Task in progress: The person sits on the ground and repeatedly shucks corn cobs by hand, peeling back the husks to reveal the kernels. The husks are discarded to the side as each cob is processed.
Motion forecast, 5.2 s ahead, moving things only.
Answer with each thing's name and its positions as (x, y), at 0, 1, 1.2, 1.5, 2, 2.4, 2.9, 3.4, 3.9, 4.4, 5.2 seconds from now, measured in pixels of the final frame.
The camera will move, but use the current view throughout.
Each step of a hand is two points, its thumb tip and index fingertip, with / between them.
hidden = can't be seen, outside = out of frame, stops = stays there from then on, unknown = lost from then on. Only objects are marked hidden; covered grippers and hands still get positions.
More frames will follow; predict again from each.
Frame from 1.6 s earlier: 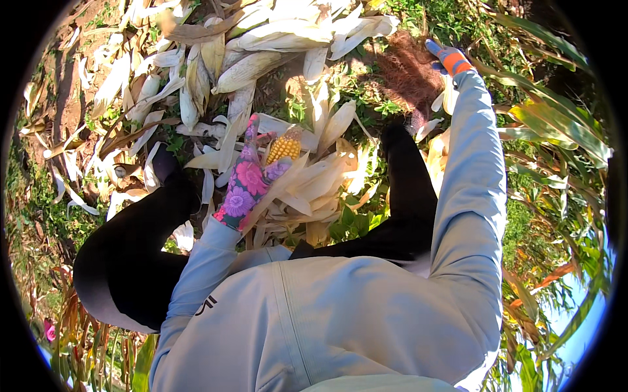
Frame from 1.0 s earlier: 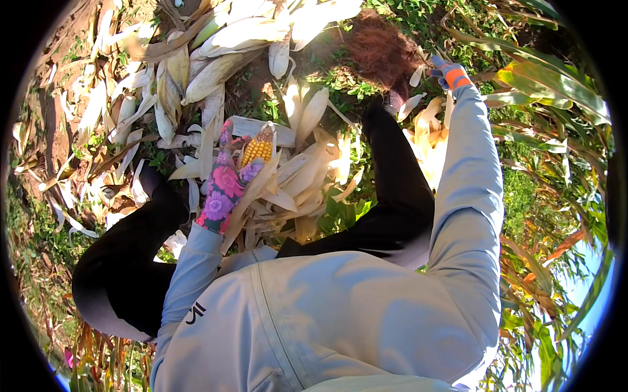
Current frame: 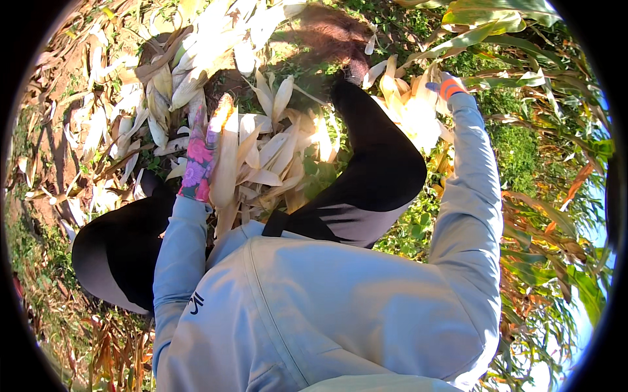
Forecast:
large yellow corn cob: (222, 127) (218, 126) (239, 121) (254, 110) (206, 127) (194, 139) (177, 142) (152, 134) (165, 156) (141, 147) (511, 190)
left hand: (216, 123)/(210, 110) (189, 125)/(202, 119) (185, 131)/(198, 126) (225, 163)/(240, 162) (206, 144)/(208, 132) (219, 154)/(213, 138) (152, 129)/(170, 120) (126, 124)/(142, 116) (129, 132)/(157, 123) (99, 142)/(126, 127) (152, 113)/(179, 99)
right hand: (426, 83)/(439, 75) (230, 133)/(221, 126) (232, 123)/(229, 113) (238, 119)/(235, 106) (227, 123)/(225, 111) (210, 150)/(204, 132) (232, 151)/(230, 170) (242, 173)/(244, 138) (202, 177)/(199, 195) (229, 192)/(225, 170) (510, 169)/(496, 136)

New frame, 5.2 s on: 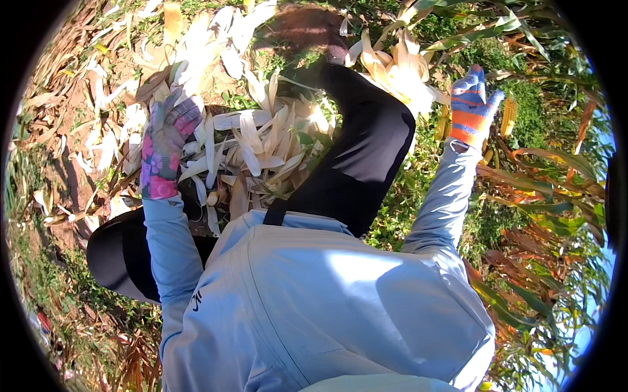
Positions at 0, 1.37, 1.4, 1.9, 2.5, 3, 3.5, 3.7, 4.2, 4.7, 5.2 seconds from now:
slender ear of corn: (180, 152) (180, 152) (180, 152) (175, 155) (169, 124) (172, 135) (199, 136) (202, 131) (180, 117) (176, 114) (174, 107)
left hand: (154, 105)/(177, 94) (100, 148)/(95, 130) (97, 150)/(93, 131) (86, 156)/(84, 138) (149, 124)/(141, 118) (138, 122)/(141, 118) (190, 117)/(188, 115) (192, 112)/(190, 110) (156, 105)/(166, 101) (160, 105)/(164, 98) (154, 105)/(164, 92)
right hand: (500, 95)/(474, 65) (223, 166)/(229, 156) (215, 163)/(220, 153) (194, 163)/(193, 152) (216, 136)/(211, 113) (225, 129)/(221, 118) (199, 133)/(200, 121) (198, 117)/(199, 113) (203, 139)/(200, 119) (198, 138)/(196, 106) (189, 118)/(185, 92)

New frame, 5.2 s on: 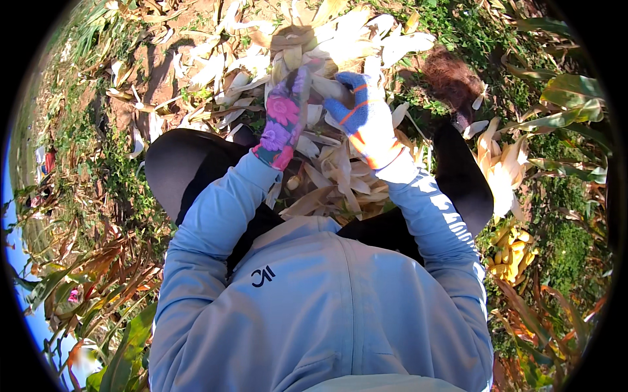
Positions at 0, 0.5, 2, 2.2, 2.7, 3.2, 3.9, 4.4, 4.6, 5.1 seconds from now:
slender ear of corn: (327, 88) (333, 102) (335, 91) (308, 69) (308, 97) (344, 109) (284, 71) (298, 86) (292, 89) (313, 99)
left hand: (304, 70)/(317, 64) (323, 84)/(332, 77) (312, 75)/(323, 72) (245, 52)/(262, 44) (287, 66)/(296, 61) (329, 84)/(340, 78) (193, 48)/(216, 38) (208, 53)/(229, 48) (220, 51)/(240, 47) (301, 72)/(324, 87)
right hand: (329, 106)/(340, 80) (342, 98)/(344, 94) (383, 76)/(381, 81) (395, 92)/(398, 95) (354, 100)/(354, 79) (359, 88)/(356, 86) (430, 90)/(422, 89) (355, 110)/(350, 95) (336, 131)/(334, 127) (313, 153)/(322, 148)

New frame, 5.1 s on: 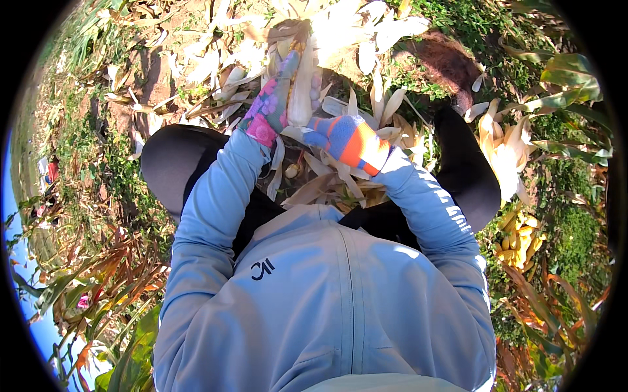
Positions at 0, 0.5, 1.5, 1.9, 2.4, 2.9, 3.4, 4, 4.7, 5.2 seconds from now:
slender ear of corn: (302, 83) (312, 89) (328, 113) (332, 116) (350, 102) (355, 120) (355, 109) (360, 122) (356, 106) (355, 101)
tuft of brown corn silk: hidden hidden (361, 52) (368, 61) (389, 60) (389, 65) (389, 63) (391, 65) (380, 69) (402, 57)
left hand: (290, 59)/(315, 72) (300, 70)/(325, 87) (322, 80)/(352, 110) (331, 99)/(347, 115) (359, 120)/(352, 94) (360, 123)/(369, 126) (367, 121)/(364, 121) (359, 102)/(386, 105) (357, 110)/(370, 106) (347, 95)/(369, 96)
right hand: (307, 139)/(317, 133) (340, 114)/(341, 105) (360, 85)/(352, 70) (363, 81)/(358, 74) (374, 80)/(370, 60) (386, 69)/(380, 58) (384, 72)/(379, 60) (385, 68)/(384, 53) (381, 71)/(371, 48) (387, 66)/(383, 55)

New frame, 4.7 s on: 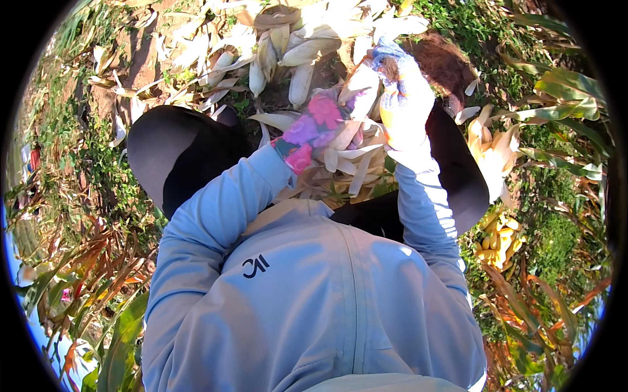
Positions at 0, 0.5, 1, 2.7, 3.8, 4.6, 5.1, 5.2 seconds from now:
slender ear of corn: (357, 103) (355, 97) (332, 60) (269, 67) (330, 93) (302, 76) (306, 84) (308, 84)
tuft of brown corn silk: (389, 68) (410, 58) (376, 63) (448, 57) hidden hidden hidden hidden
left hand: (357, 107)/(368, 103) (349, 90)/(368, 93) (331, 67)/(349, 69) (266, 46)/(276, 52) (345, 94)/(344, 80) (287, 56)/(314, 56) (299, 67)/(314, 73) (301, 66)/(316, 73)
right hand: (389, 70)/(382, 45) (394, 65)/(390, 53) (383, 75)/(380, 64) (451, 62)/(460, 71) (366, 68)/(352, 61) (384, 75)/(374, 61) (453, 55)/(455, 63) (458, 59)/(455, 68)

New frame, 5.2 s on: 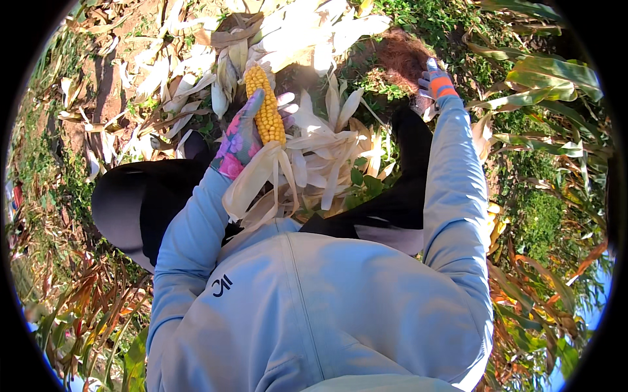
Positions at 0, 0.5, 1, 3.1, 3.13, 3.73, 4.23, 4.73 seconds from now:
slender ear of corn: (265, 108) (259, 87) (249, 97) hidden hidden hidden hidden hidden
plump ear of corn in pale husk: (289, 55) (289, 55) (289, 55) (289, 55) (289, 55) (270, 74) (248, 130) (258, 167)
left hand: (255, 91)/(273, 93) (259, 82)/(266, 73) (247, 80)/(260, 84) (178, 54)/(190, 37) (180, 58)/(188, 40) (206, 77)/(202, 46) (263, 104)/(265, 86) (271, 125)/(277, 123)
right hand: (423, 55)/(420, 64) (296, 112)/(291, 105) (256, 146)/(260, 133) (298, 82)/(296, 82) (289, 88)/(289, 86) (286, 74)/(289, 78) (281, 109)/(276, 95) (286, 133)/(288, 122)

